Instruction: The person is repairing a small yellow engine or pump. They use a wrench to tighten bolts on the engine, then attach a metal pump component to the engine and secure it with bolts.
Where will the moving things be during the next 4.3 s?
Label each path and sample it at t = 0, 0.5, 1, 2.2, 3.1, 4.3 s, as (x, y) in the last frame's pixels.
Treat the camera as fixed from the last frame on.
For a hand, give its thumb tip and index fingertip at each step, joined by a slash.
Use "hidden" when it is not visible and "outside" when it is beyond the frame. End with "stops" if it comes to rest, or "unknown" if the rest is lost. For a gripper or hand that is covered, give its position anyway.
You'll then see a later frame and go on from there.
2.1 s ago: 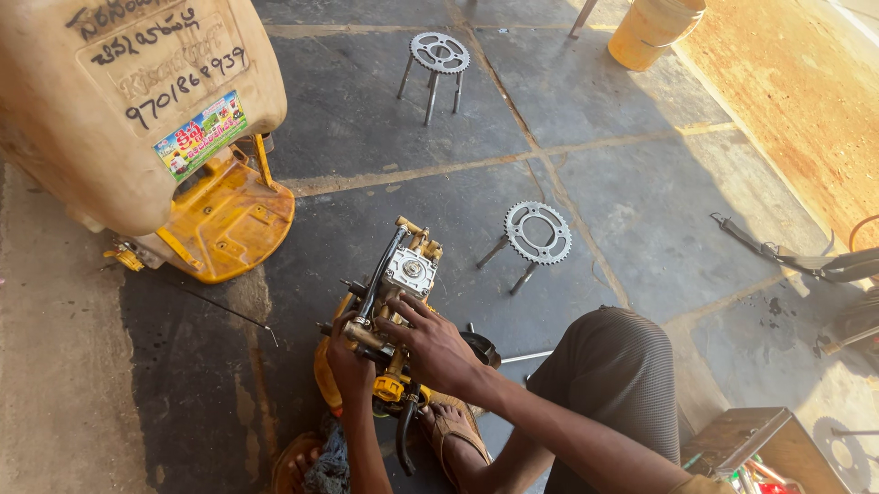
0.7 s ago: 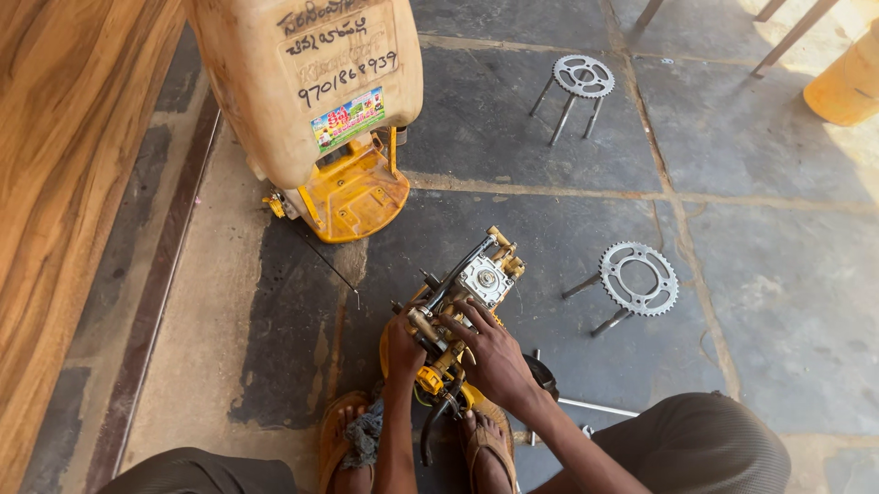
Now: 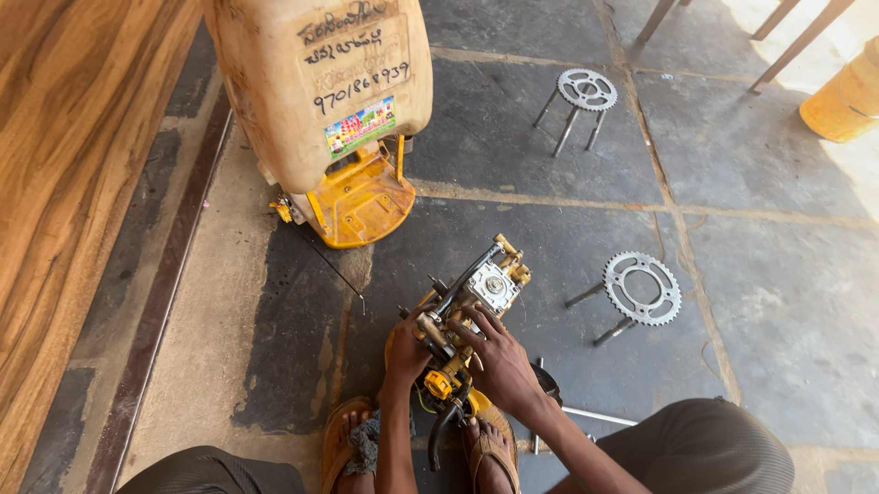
left hand: (445, 329)/(435, 307) (442, 324)/(435, 307) (445, 323)/(437, 308) (448, 327)/(437, 307) (440, 318)/(438, 308) (464, 356)/(429, 291)

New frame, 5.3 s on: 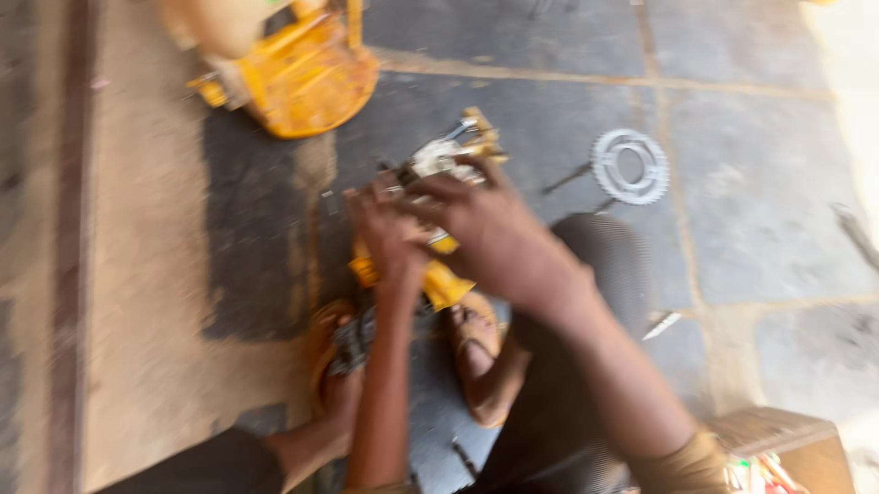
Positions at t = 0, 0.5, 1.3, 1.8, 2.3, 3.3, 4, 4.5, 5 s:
yellow engine with metal pump: (429, 206) (434, 207) (439, 211) stops
steel T-handle socket wrench: hidden (633, 351) (633, 351) (636, 347) (677, 336) (581, 192) (569, 162) (572, 155) (535, 160)
left hand: (415, 205)/(383, 179) (411, 232)/(379, 166) (424, 233)/(391, 167) (432, 228)/(396, 156) (430, 241)/(404, 155) (417, 240)/(401, 158) (417, 239)/(403, 157) (421, 239)/(402, 155) (416, 233)/(397, 153)
right hand: (420, 253)/(387, 200) (568, 349)/(567, 336) (553, 313)/(562, 285) (597, 372)/(607, 357) (666, 346)/(664, 343) (579, 195)/(577, 181) (576, 126)/(565, 142) (572, 162)/(563, 183) (520, 137)/(505, 127)

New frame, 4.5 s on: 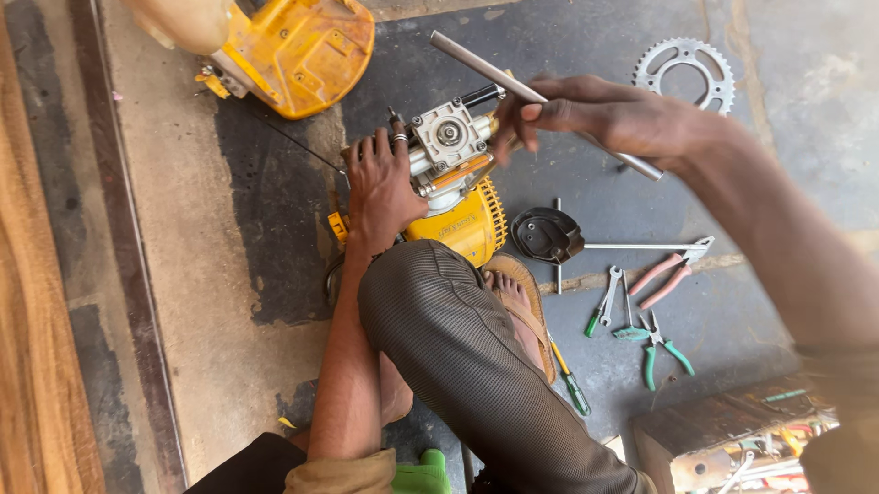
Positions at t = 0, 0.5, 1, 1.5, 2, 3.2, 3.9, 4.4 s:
yellow engine with metal pump: (442, 185) (439, 183) (430, 204) (456, 190) (467, 182) (457, 187) (456, 192) (447, 191)
steel T-handle socket wrench: (529, 113) (490, 123) (485, 135) (539, 134) (547, 135) (525, 129) (516, 139) (479, 146)
left hand: (424, 209)/(391, 121) (418, 203)/(385, 120) (421, 206)/(390, 150) (437, 205)/(405, 133) (450, 203)/(418, 128) (442, 193)/(419, 117) (438, 194)/(419, 117) (430, 194)/(407, 115)
right hand: (531, 120)/(534, 144) (475, 96)/(460, 84) (460, 161)/(449, 148) (527, 156)/(562, 138) (534, 126)/(578, 135) (541, 144)/(557, 134) (524, 123)/(546, 138) (442, 104)/(450, 90)

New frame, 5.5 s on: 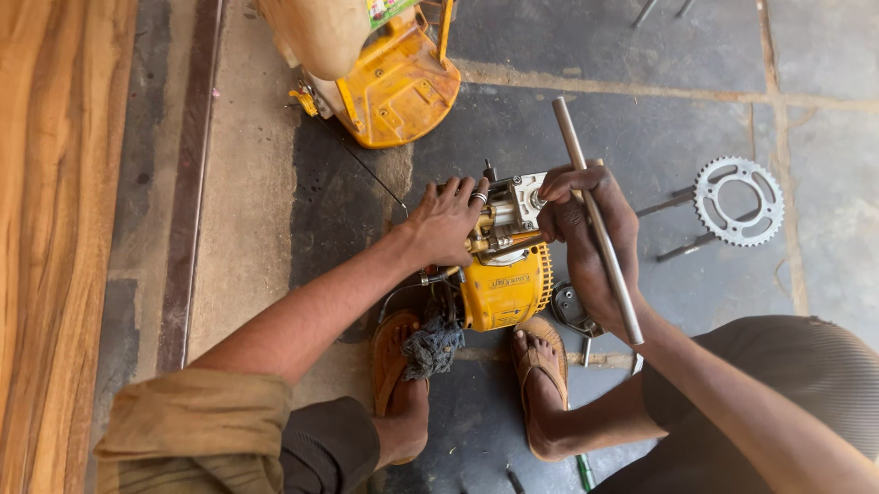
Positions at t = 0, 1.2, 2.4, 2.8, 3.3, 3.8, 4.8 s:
yellow engine with metal pump: (500, 250) (512, 254) (495, 256) (484, 261) (482, 255) (480, 256) (489, 255)
steel T-handle socket wrench: (584, 224) (602, 215) (537, 211) (549, 249) (542, 264) (544, 254) (594, 188)
left hand: (462, 262)/(483, 177) (472, 265)/(490, 184) (469, 262)/(466, 178) (463, 240)/(461, 185) (465, 246)/(463, 183) (459, 241)/(463, 183) (473, 267)/(481, 197)
right hand: (556, 195)/(553, 197) (606, 226)/(633, 229) (518, 227)/(511, 192) (515, 260)/(552, 256) (531, 273)/(552, 271) (508, 254)/(529, 261) (615, 194)/(594, 185)

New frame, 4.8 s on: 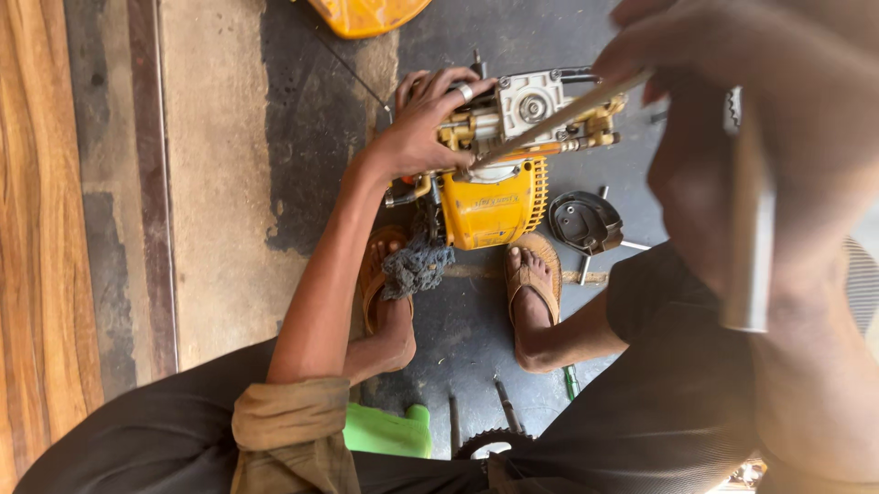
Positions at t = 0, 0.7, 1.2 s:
steel T-handle socket wrench: (618, 89) outside outside
left hand: (473, 179)/(488, 88) (470, 108)/(467, 92) (461, 105)/(464, 80)
right hand: (649, 100)/(617, 85) outside outside

